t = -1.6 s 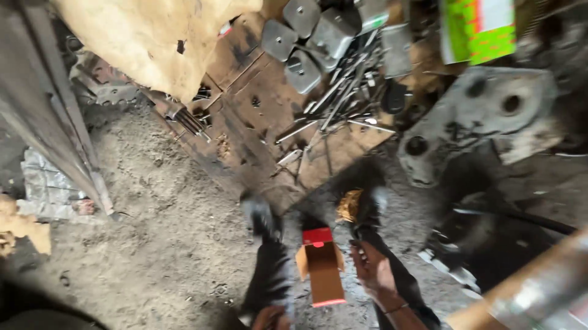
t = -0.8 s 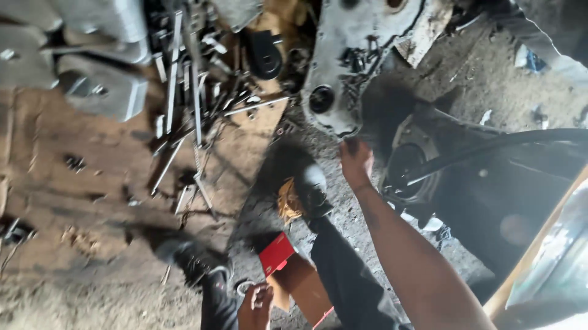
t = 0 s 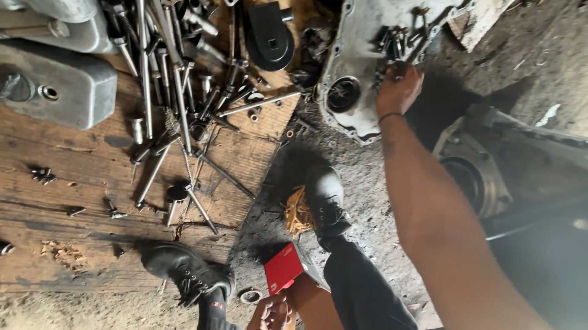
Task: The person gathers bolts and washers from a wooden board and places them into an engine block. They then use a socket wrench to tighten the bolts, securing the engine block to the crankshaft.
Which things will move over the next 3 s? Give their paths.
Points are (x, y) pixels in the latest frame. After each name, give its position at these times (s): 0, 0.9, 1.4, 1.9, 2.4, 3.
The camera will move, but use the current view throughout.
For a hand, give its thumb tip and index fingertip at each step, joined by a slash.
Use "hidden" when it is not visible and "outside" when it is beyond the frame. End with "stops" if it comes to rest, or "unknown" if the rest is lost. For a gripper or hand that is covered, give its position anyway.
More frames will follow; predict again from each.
handful of small bolts and washers: (274, 313) (263, 307) (261, 314) stops
left hand: (284, 308)/(282, 299) (275, 304)/(273, 297) (274, 307)/(274, 301) (277, 310)/(276, 303) (272, 308)/(274, 302) (271, 308)/(272, 302)
right hand: (391, 70)/(400, 67) (358, 91)/(380, 84) (373, 68)/(383, 65) (396, 139)/(402, 134) (396, 109)/(408, 90) (393, 121)/(406, 114)

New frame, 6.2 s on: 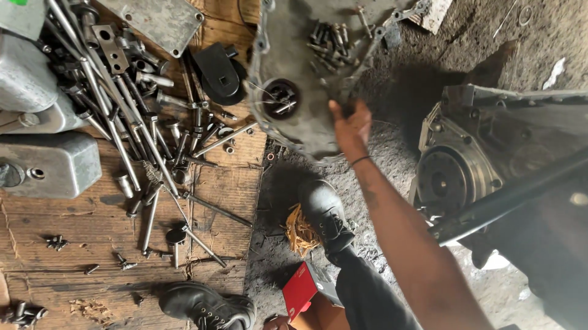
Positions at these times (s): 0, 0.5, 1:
grey metal timing cover: (314, 50) (308, 57) (314, 72)
pile of short dark bolts: (331, 42) (324, 47) (336, 65)
right hand: (326, 104)/(340, 103) (325, 93)/(335, 109) (342, 110)/(345, 121)

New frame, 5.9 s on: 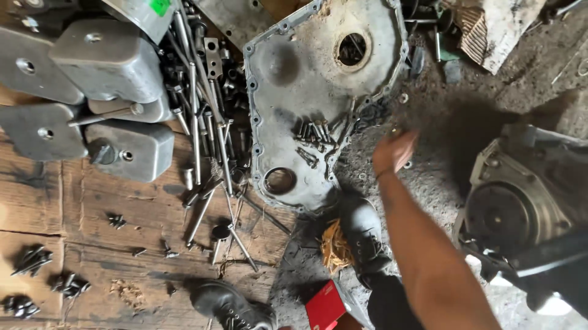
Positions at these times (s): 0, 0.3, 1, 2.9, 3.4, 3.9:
short dark flange bolt: hidden hidden hidden (143, 322) outside outside
right hand: (392, 130)/(412, 127) (363, 145)/(376, 142) (316, 231)/(315, 223) (151, 326)/(147, 314) outside outside

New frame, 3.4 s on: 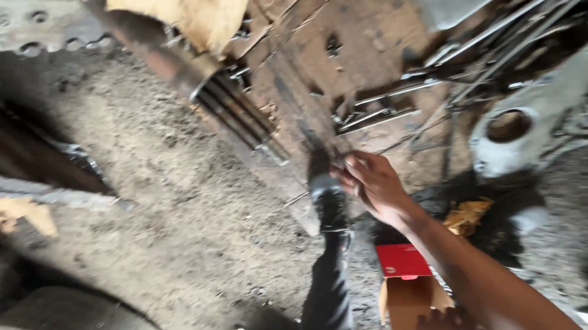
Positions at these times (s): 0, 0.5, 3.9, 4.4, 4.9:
short dark flange bolt: (342, 161) (411, 190) hidden hidden hidden
right hand: (353, 157)/(337, 166) (432, 194)/(398, 202) (377, 121)/(383, 121) (393, 128)/(398, 132) (364, 138)/(368, 126)

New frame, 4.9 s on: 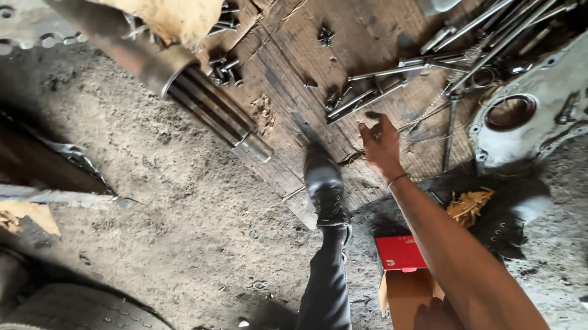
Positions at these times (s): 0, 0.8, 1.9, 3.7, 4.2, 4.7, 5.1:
short steel hex bolt: hidden hidden hidden outside outside (558, 193) (504, 237)
left hand: outside/(461, 304) outside/(473, 327) outside/(443, 323) unknown
right hand: (360, 126)/(363, 115) (400, 74)/(406, 69) (486, 109)/(501, 99) outside outside (585, 208)/(565, 194) (477, 296)/(477, 286)

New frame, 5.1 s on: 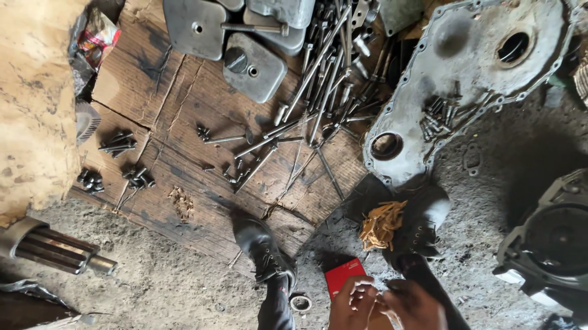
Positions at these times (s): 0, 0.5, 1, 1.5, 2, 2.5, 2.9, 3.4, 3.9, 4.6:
handful of small bolts and washers: (361, 295) (345, 283) (350, 283) (355, 281) (346, 287) (342, 283) (331, 283) (326, 284) stops
short steel hex bolt: (367, 241) (366, 281) (377, 282) (376, 283) (365, 291) hidden hidden hidden hidden hidden
left hand: (373, 292)/(371, 283) (359, 284)/(357, 274) (363, 281)/(361, 277) (361, 276)/(366, 272) (355, 276)/(364, 277) (342, 272)/(355, 280) (334, 270)/(346, 278) (329, 270)/(340, 275) (324, 269)/(338, 275) (324, 273)/(334, 278)
right hand: (390, 295)/(392, 286) (372, 291)/(369, 276) (387, 288)/(382, 271) (382, 290)/(380, 271) (366, 293)/(363, 278) (364, 167)/(359, 148) (367, 165)/(357, 152) (356, 169)/(351, 155) (360, 164)/(356, 150) (391, 283)/(398, 269)

